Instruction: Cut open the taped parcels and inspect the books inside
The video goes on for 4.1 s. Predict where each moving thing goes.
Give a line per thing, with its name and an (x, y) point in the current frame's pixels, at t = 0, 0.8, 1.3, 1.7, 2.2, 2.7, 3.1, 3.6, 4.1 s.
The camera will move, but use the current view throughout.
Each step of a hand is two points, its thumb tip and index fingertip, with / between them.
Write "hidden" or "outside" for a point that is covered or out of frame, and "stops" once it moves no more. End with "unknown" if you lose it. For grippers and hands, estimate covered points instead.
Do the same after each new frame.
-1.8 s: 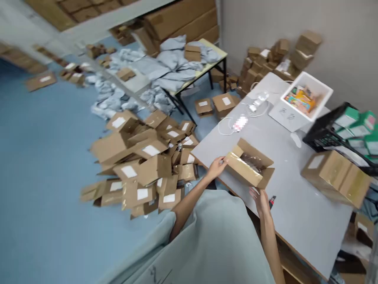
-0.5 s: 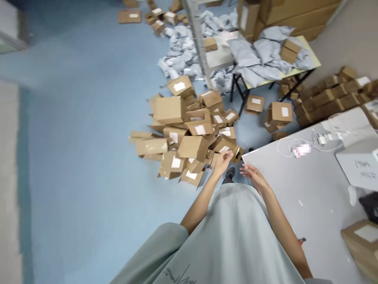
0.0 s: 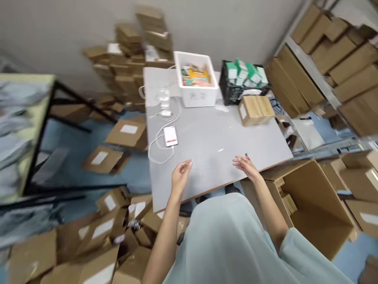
taped cardboard parcel with white labels: (265, 108) (265, 108) (267, 110) (273, 116) (267, 149) (219, 164) (219, 167) stops
left hand: (195, 162)/(193, 165) (263, 125)/(255, 127) (268, 127)/(261, 129) (267, 140)/(261, 142) (255, 143)/(249, 144) (206, 160)/(202, 157) (207, 166)/(201, 162) stops
right hand: (239, 159)/(236, 158) (274, 121)/(274, 120) (262, 116)/(269, 115) (272, 122)/(278, 122) (275, 158)/(278, 155) (235, 176)/(228, 158) (229, 169)/(230, 154) (229, 164)/(231, 154) (229, 163)/(231, 154)

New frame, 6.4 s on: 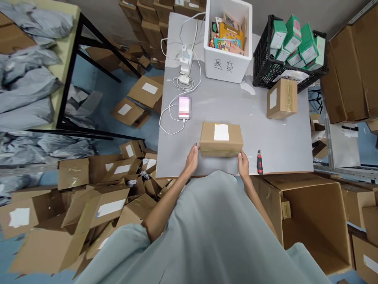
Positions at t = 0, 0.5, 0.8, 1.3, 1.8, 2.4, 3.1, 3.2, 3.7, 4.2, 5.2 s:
taped cardboard parcel with white labels: (221, 139) (220, 141) (217, 152) (220, 147) (220, 142) (220, 147) (219, 145) (220, 145) (219, 149) (219, 137) (220, 142)
left hand: (195, 147)/(198, 142) (193, 141)/(197, 136) (195, 140)/(204, 145) (193, 148)/(202, 150) (200, 147)/(202, 144) (198, 147)/(198, 141) (199, 157)/(202, 150) (200, 157)/(202, 150) (203, 149)/(201, 141) (204, 152)/(200, 142) (200, 141)/(204, 146)
right hand: (240, 153)/(237, 149) (238, 149)/(241, 141) (238, 147)/(231, 147) (240, 156)/(232, 156) (239, 150)/(236, 157) (241, 149)/(242, 144) (234, 159)/(233, 153) (235, 159)/(233, 153) (236, 151)/(240, 143) (233, 153)/(234, 147) (239, 149)/(234, 146)

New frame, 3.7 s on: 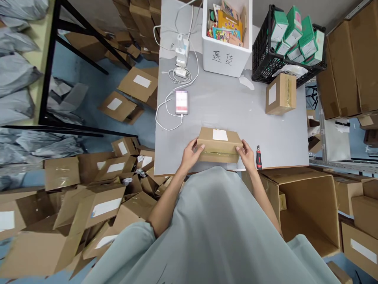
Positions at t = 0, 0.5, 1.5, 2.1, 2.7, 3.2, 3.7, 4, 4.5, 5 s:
taped cardboard parcel with white labels: (219, 145) (219, 132) (220, 138) (231, 137) (227, 137) (238, 138) (216, 141) (214, 139) (220, 143) (221, 141)
left hand: (203, 145)/(201, 137) (204, 148)/(199, 138) (199, 137)/(204, 142) (222, 143)/(220, 136) (209, 140)/(210, 137) (222, 141)/(222, 142) (198, 147)/(198, 142) (196, 139)/(198, 138) (202, 146)/(202, 141) (203, 140)/(204, 138)
right hand: (237, 146)/(240, 138) (233, 149)/(234, 142) (239, 145)/(233, 141) (237, 144)/(244, 133) (240, 144)/(241, 135) (254, 146)/(258, 139) (233, 146)/(233, 138) (231, 145)/(234, 139) (243, 149)/(237, 144) (243, 144)/(236, 148)

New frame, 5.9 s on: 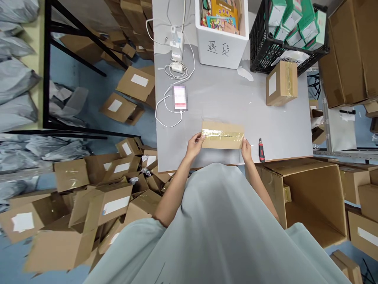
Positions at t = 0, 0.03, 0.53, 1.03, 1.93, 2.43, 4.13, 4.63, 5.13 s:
taped cardboard parcel with white labels: (223, 135) (223, 135) (223, 136) (232, 135) (220, 144) (223, 132) (221, 133) (224, 132) (227, 136)
left hand: (204, 135)/(205, 133) (204, 135)/(205, 133) (205, 136)/(205, 133) (223, 148)/(222, 136) (198, 138)/(202, 142) (216, 125)/(218, 115) (224, 124)/(227, 119) (206, 122)/(208, 127) (214, 138)/(210, 127)
right hand: (245, 138)/(238, 141) (245, 138)/(238, 141) (245, 139)/(238, 141) (257, 137)/(247, 139) (243, 149)/(238, 145) (249, 126)/(245, 127) (245, 131)/(235, 134) (247, 129)/(238, 132) (249, 142)/(247, 139)

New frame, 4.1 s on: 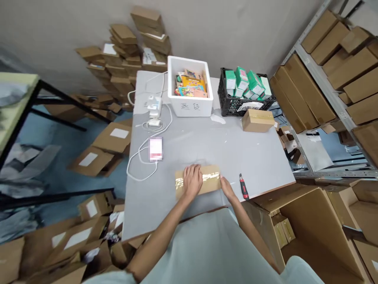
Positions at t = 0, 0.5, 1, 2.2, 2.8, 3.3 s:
taped cardboard parcel with white labels: (198, 180) (200, 179) (203, 183) (206, 182) (200, 186) (199, 187)
red and black utility knife: (243, 186) (243, 186) (243, 186) (237, 182) (195, 187) (194, 188)
left hand: (200, 171)/(203, 165) (180, 173)/(185, 175) (188, 190)/(186, 177) (189, 189)/(189, 178) (190, 191)/(189, 180) (190, 193)/(189, 179)
right hand: (221, 174)/(214, 176) (221, 174)/(215, 176) (225, 187)/(225, 181) (235, 175)/(235, 177) (195, 189)/(200, 184) (196, 189)/(200, 185)

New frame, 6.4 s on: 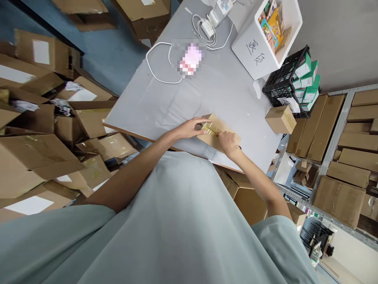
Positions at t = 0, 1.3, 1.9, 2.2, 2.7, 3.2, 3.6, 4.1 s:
taped cardboard parcel with white labels: (217, 133) (218, 135) (204, 128) (217, 142) (228, 146) (230, 146) stops
red and black utility knife: (221, 136) (240, 155) (227, 148) (244, 145) (244, 146) (254, 153) (223, 150) (219, 149)
left hand: (208, 133)/(211, 122) (208, 131)/(210, 123) (183, 116)/(181, 106) (202, 136)/(202, 126) (220, 136)/(220, 130) (221, 137)/(221, 131) stops
right hand: (221, 136)/(219, 137) (238, 153)/(236, 152) (232, 144)/(227, 142) (244, 144)/(238, 142) (244, 146)/(245, 141) (251, 151)/(248, 147) (221, 149)/(217, 152) (217, 149)/(215, 153)

